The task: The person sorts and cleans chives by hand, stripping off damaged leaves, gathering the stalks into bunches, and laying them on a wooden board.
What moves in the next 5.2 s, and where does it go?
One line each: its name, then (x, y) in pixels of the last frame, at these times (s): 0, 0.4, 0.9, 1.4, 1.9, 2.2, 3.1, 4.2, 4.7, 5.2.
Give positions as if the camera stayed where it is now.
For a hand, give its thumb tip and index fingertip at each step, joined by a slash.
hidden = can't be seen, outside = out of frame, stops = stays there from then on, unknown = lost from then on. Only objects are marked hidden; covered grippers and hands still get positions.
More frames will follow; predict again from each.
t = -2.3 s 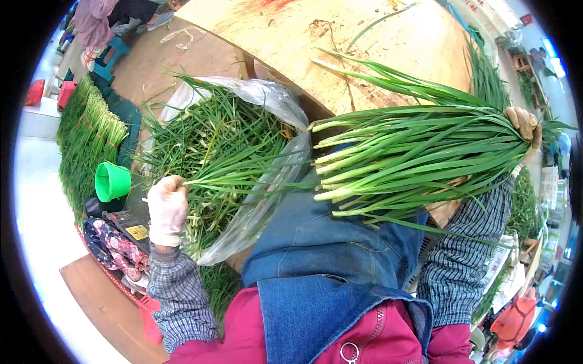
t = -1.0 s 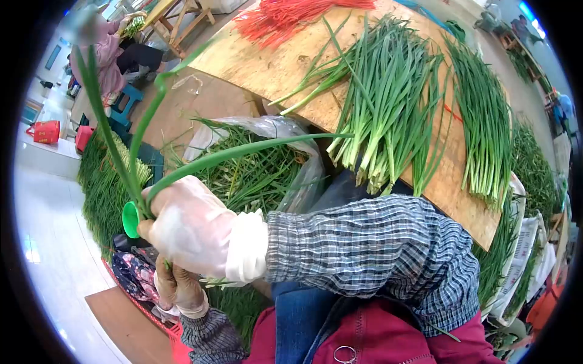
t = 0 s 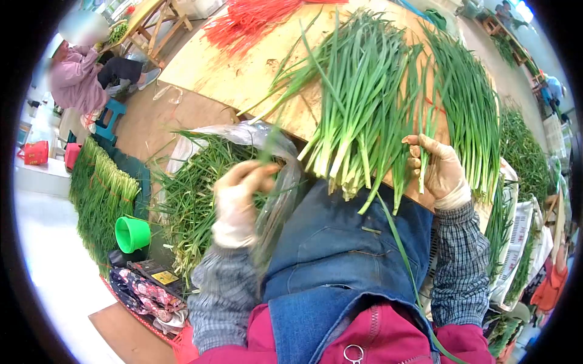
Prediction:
small bunch of chives: (425, 127) (434, 136) (402, 138) (419, 121) (418, 119) (429, 122) (405, 111) (429, 127) (429, 125) (421, 125)
long single chive leaf: (405, 259) (405, 259) (395, 284) hidden hidden hidden hidden hidden hidden hidden
left hand: (260, 172)/(264, 168) (247, 224)/(254, 207) (384, 214)/(393, 206) (305, 185)/(301, 169) (381, 184)/(373, 177) (366, 173)/(363, 174) (382, 152)/(386, 167) (317, 173)/(325, 180) (365, 173)/(356, 165) (294, 146)/(300, 152)
right hand: (427, 136)/(410, 139) (429, 153)/(423, 152) (383, 165)/(392, 164) (406, 132)/(397, 135) (396, 140)/(388, 135) (410, 136)/(400, 130) (390, 134)/(382, 128) (408, 147)/(403, 140) (425, 143)/(413, 137) (405, 144)/(398, 141)

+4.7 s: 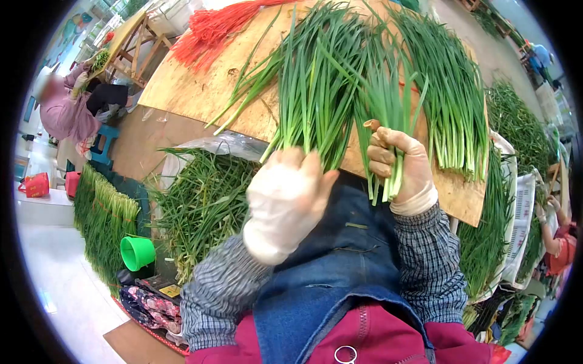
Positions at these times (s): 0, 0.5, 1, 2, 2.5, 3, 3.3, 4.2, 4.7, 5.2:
small bunch of chives: (390, 109) (379, 111) (315, 92) (375, 106) (387, 109) (429, 115) (414, 121) (382, 127) (401, 123) (386, 125)
left hand: (322, 171)/(310, 165) (236, 157)/(245, 161) (266, 202)/(263, 195) (337, 142)/(340, 150) (324, 151)/(329, 156) (223, 224)/(220, 223) (379, 200)/(371, 205) (360, 193)/(354, 192) (235, 197)/(251, 205) (328, 186)/(324, 183)
right hand: (388, 130)/(375, 125) (362, 134)/(355, 133) (306, 130)/(328, 118) (352, 139)/(353, 137) (370, 135)/(361, 133) (420, 143)/(413, 143) (404, 156)/(404, 152) (368, 154)/(366, 159) (391, 149)/(381, 151) (371, 159)/(364, 158)

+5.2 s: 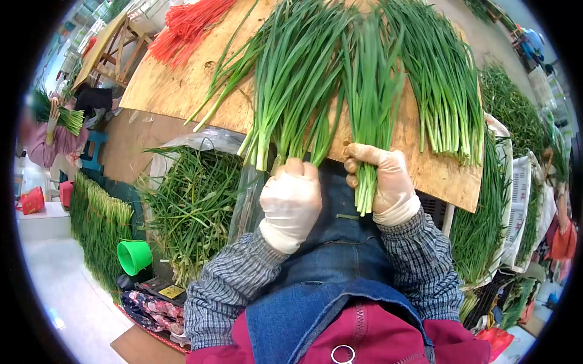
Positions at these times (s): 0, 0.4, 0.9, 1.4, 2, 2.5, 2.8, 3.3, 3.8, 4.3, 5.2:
small bunch of chives: (372, 109) (351, 118) (360, 119) (362, 105) (350, 105) (344, 107) (342, 109) (352, 108) (363, 106) (356, 110) (348, 114)
narrow chive leaf: hidden hidden hidden hidden hidden (271, 136) (279, 140) (265, 155) hidden hidden hidden
left hand: (312, 178)/(307, 175) (329, 186)/(331, 195) (309, 190)/(313, 192) (271, 196)/(261, 197) (298, 172)/(291, 169) (290, 156)/(298, 169) (298, 157)/(306, 167) (272, 178)/(278, 181) (258, 224)/(252, 215) (330, 183)/(329, 166) (335, 168)/(329, 179)
right hand: (356, 147)/(349, 146) (333, 157)/(331, 155) (340, 151)/(334, 151) (352, 135)/(344, 134) (327, 138)/(324, 136) (323, 141)/(320, 141) (321, 141)/(320, 153) (338, 141)/(336, 141) (359, 137)/(352, 139) (347, 138)/(342, 141) (339, 152)/(328, 140)

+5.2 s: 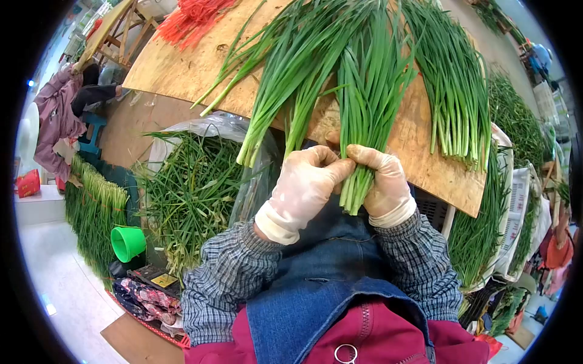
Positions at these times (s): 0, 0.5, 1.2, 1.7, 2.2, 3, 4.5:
small bunch of chives: (367, 109) (370, 112) (378, 112) (381, 110) (377, 111) (381, 102) (343, 110)
narrow chive leaf: hidden (344, 121) (334, 115) (144, 221) hidden hidden hidden
left hand: (350, 163)/(343, 173) (351, 161)/(345, 170) (330, 156)/(326, 162) (164, 231)/(165, 234) (344, 166)/(339, 161) (292, 178)/(282, 167) (316, 177)/(317, 183)
right hand: (356, 147)/(344, 134) (354, 145)/(347, 130) (363, 143)/(353, 139) (371, 138)/(358, 130) (358, 143)/(351, 137) (370, 130)/(362, 129) (328, 147)/(322, 141)

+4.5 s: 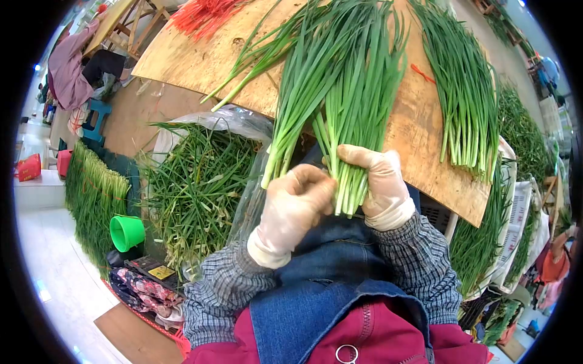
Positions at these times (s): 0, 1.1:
left hand: (330, 178)/(330, 184) (326, 171)/(326, 161)
right hand: (343, 149)/(337, 143) (341, 142)/(332, 130)

